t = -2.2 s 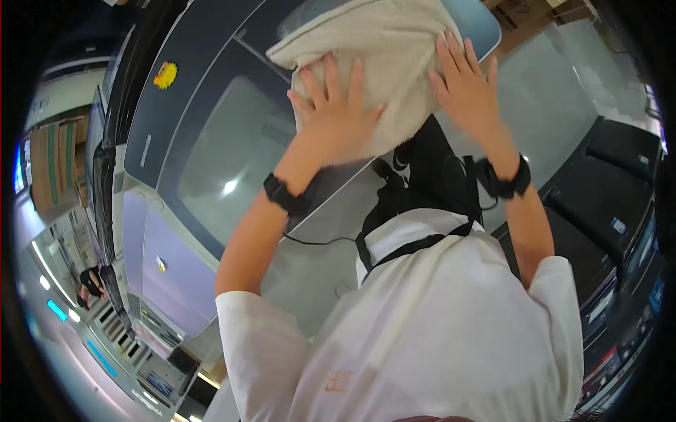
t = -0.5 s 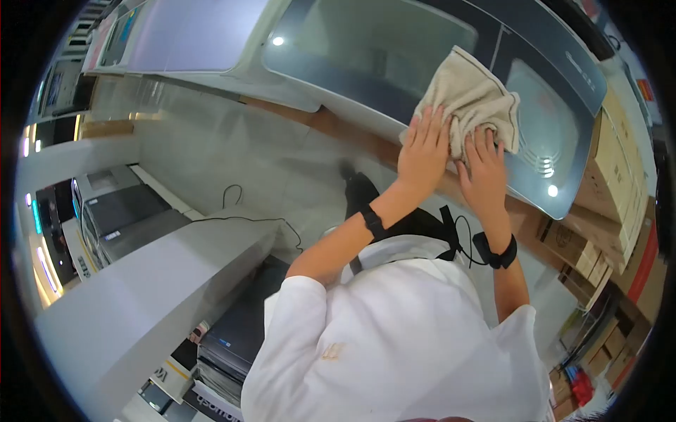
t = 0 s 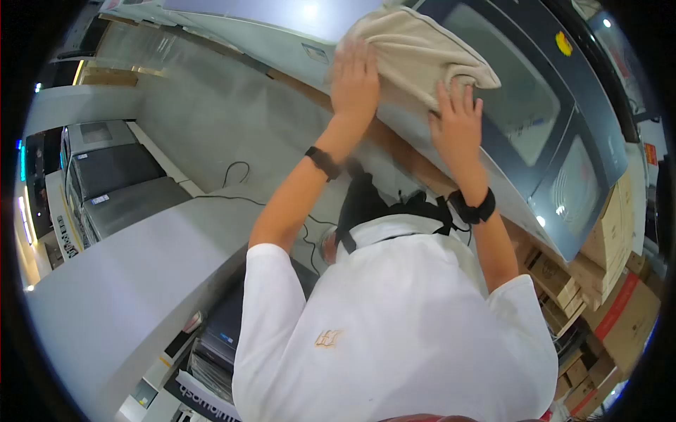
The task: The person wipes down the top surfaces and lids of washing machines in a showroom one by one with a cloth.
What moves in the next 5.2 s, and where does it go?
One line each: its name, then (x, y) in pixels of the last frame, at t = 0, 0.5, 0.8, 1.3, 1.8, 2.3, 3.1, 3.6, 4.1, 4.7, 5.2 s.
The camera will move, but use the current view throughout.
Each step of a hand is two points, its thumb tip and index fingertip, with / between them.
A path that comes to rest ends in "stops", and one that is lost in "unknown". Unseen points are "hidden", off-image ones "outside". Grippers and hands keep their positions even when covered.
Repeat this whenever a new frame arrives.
beige towel: (414, 58) (328, 29) (324, 14) outside outside outside outside outside outside outside outside
left hand: (365, 72)/(369, 44) (301, 40)/(285, 16) (300, 26)/(286, 5) outside outside outside outside outside (178, 5)/outside (174, 6)/outside outside
right hand: (433, 112)/(443, 80) (354, 55)/(362, 31) (362, 24)/(368, 2) outside outside outside outside outside outside outside outside

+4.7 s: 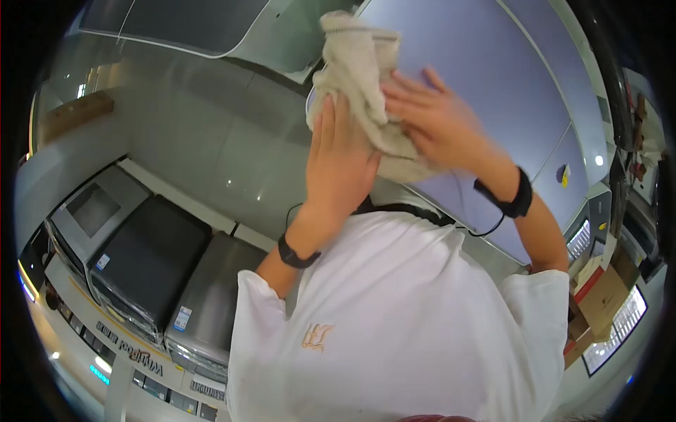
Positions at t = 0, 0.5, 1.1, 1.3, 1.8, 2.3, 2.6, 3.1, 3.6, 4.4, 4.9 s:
beige towel: (361, 95) (417, 34) (421, 115) (448, 143) (485, 220) (495, 224) (512, 226) (533, 223) (539, 212) (533, 207) (523, 201)
left hand: (378, 149)/(359, 103) (395, 53)/(366, 11) (382, 153)/(406, 130) (398, 180)/(431, 169) (455, 215)/(469, 196) (480, 215)/(496, 196) (519, 215)/(532, 192) (511, 231)/(533, 212) (509, 230)/(533, 212) (505, 220)/(528, 198) (494, 224)/(514, 203)
right hand: (415, 118)/(387, 97) outside (456, 187)/(453, 177) (474, 203)/(475, 188) (497, 261)/(502, 248) (491, 249)/(504, 237) (508, 249)/(518, 237) (517, 251)/(526, 240) (522, 237)/(533, 229) (525, 221)/(546, 221) (506, 221)/(531, 213)

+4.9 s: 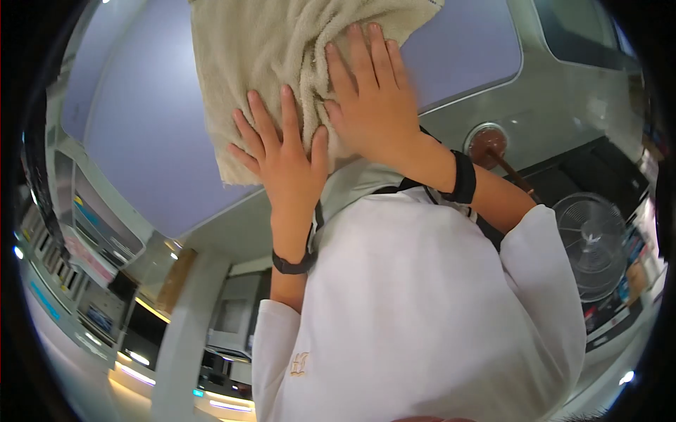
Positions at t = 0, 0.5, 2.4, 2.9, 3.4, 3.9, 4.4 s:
beige towel: (301, 63) (222, 144) (159, 215) (142, 179) (132, 186) (149, 226) hidden
left hand: (321, 131)/(288, 90) (251, 192)/(220, 175) (153, 223)/(142, 207) (135, 181)/(126, 165) (128, 189)/(114, 181) (162, 239)/(151, 229) (116, 284)/(105, 279)
right hand: (331, 105)/(330, 50) (273, 183)/(233, 157) (178, 218)/(151, 210) (126, 175)/(113, 181) (122, 175)/(105, 179) (147, 215)/(129, 216) (112, 257)/(104, 259)

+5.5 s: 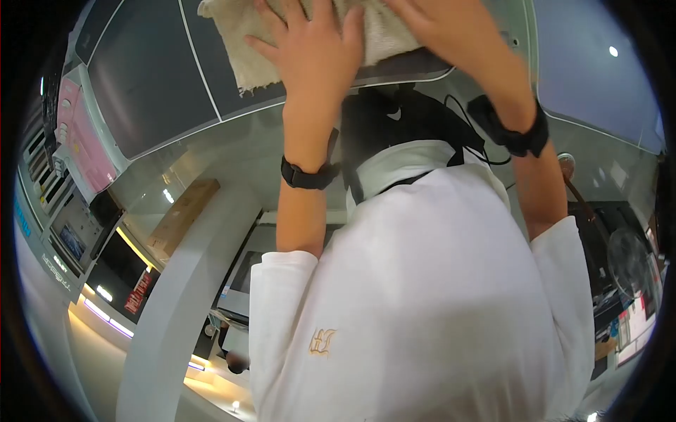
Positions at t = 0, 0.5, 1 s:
beige towel: (312, 32) (339, 27) (324, 25)
left hand: (353, 13)/outside (331, 20)/outside (326, 23)/outside

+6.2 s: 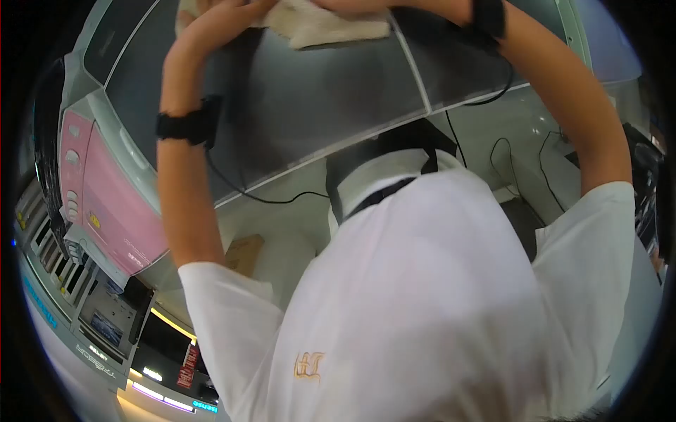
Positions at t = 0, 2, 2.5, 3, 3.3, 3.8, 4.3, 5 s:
beige towel: (312, 21) hidden (200, 101) (203, 130) (206, 148) (288, 77) (508, 55) (616, 66)

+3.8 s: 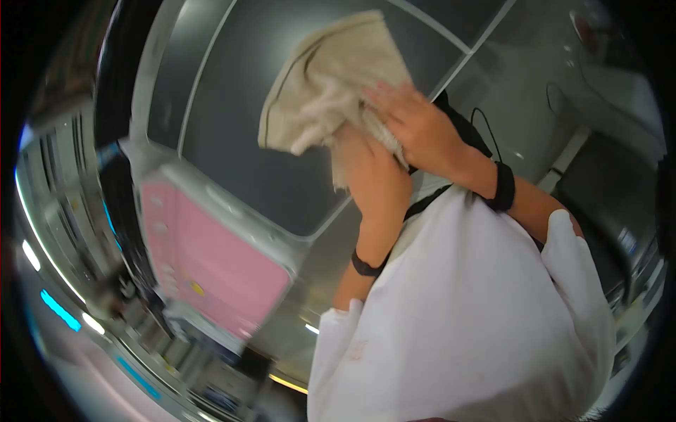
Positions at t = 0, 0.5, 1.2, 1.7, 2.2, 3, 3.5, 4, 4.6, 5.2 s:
beige towel: (333, 90) outside hidden hidden hidden hidden hidden hidden hidden hidden
left hand: (391, 155)/(364, 126) (475, 53)/(461, 15) unknown
right hand: (400, 129)/(372, 107) (492, 35)/(482, 12) unknown

